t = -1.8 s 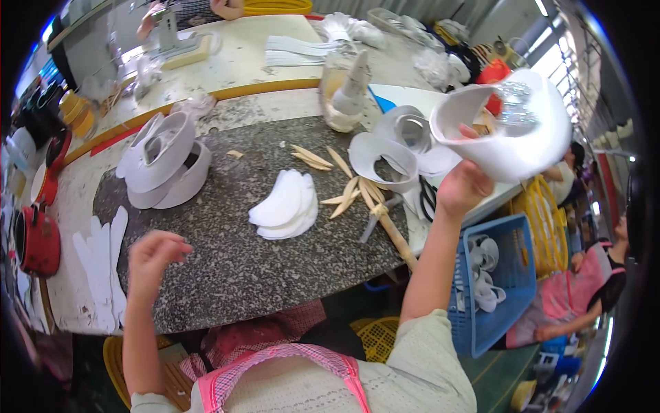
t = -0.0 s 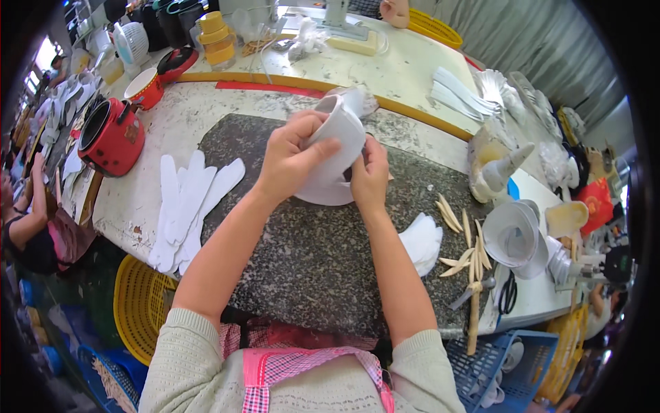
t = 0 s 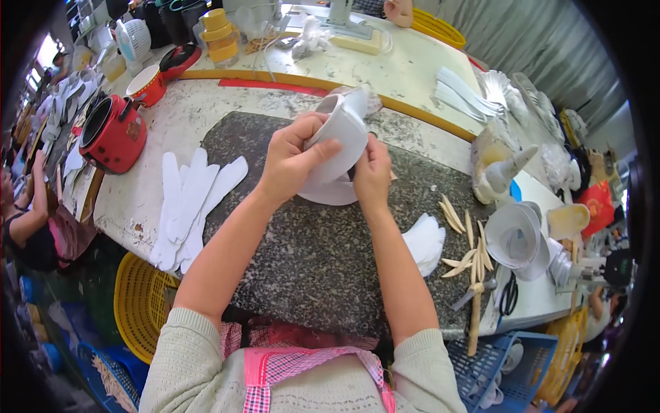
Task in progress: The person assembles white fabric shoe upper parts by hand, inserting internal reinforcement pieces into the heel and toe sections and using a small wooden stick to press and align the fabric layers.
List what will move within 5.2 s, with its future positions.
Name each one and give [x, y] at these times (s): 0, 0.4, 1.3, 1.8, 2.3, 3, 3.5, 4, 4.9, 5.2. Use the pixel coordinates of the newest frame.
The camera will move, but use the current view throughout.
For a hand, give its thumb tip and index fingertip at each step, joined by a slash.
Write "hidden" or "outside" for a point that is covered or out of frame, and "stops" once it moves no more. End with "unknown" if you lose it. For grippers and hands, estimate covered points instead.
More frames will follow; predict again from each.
plain white fabric shoe upper: [338, 136] [295, 117] [251, 222] [283, 280] [290, 281] [275, 264] [270, 250] [265, 236] [321, 246] [309, 238]
plain white fabric shoe upper: hidden [334, 110] [375, 191] [341, 191] [350, 192] [330, 158] [492, 225] [325, 144] [314, 153] [314, 153]
left hand: [338, 140]/[330, 138] [279, 118]/[294, 112] [192, 270]/[224, 200] [259, 319]/[269, 267] [271, 319]/[283, 278] [237, 326]/[239, 297] unknown
right hand: [356, 143]/[356, 136] [332, 141]/[334, 129] [336, 220]/[336, 208] [356, 233]/[360, 222] [393, 199]/[373, 187] [330, 201]/[335, 185] [490, 239]/[497, 223] [348, 126]/[352, 121] [338, 265]/[335, 264] [331, 275]/[327, 266]

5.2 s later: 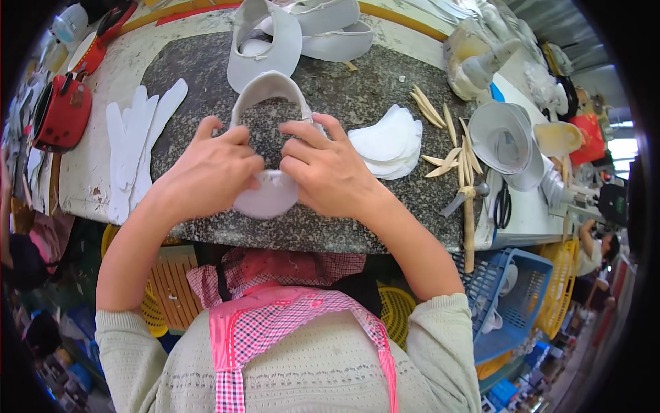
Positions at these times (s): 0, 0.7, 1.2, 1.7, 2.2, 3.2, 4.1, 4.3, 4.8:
white crescent reinforcement piece: [382, 137] [382, 137] [382, 137] [394, 129] [390, 194] [322, 171] [311, 207] [271, 210] [264, 189]
left hand: [244, 193]/[245, 183] [286, 185]/[289, 158] [284, 183]/[282, 173] [351, 149]/[361, 136] [355, 196]/[357, 157] [259, 207]/[258, 203] [222, 256]/[214, 246] [241, 215]/[221, 183] [237, 187]/[219, 165]
right hand: [299, 182]/[292, 172] [314, 180]/[304, 158] [332, 167]/[332, 139] [365, 143]/[373, 142] [437, 187]/[431, 192] [361, 187]/[355, 182] [351, 205]/[353, 208] [307, 203]/[317, 202] [296, 183]/[307, 176]

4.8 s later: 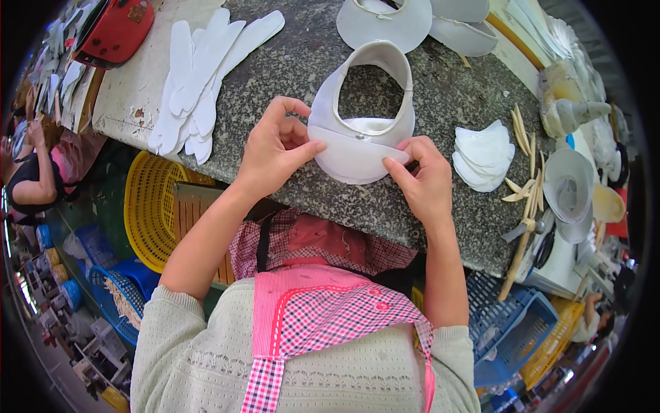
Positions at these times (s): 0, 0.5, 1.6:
plain white fabric shoe upper: [363, 112] [366, 111] [412, 146]
white crescent reinforcement piece: [357, 158] [359, 158] [397, 203]
left hand: [321, 146]/[306, 115] [315, 143]/[318, 118] [360, 171]/[361, 162]
right hand: [387, 161]/[399, 157] [385, 157]/[405, 157] [448, 164]/[443, 138]

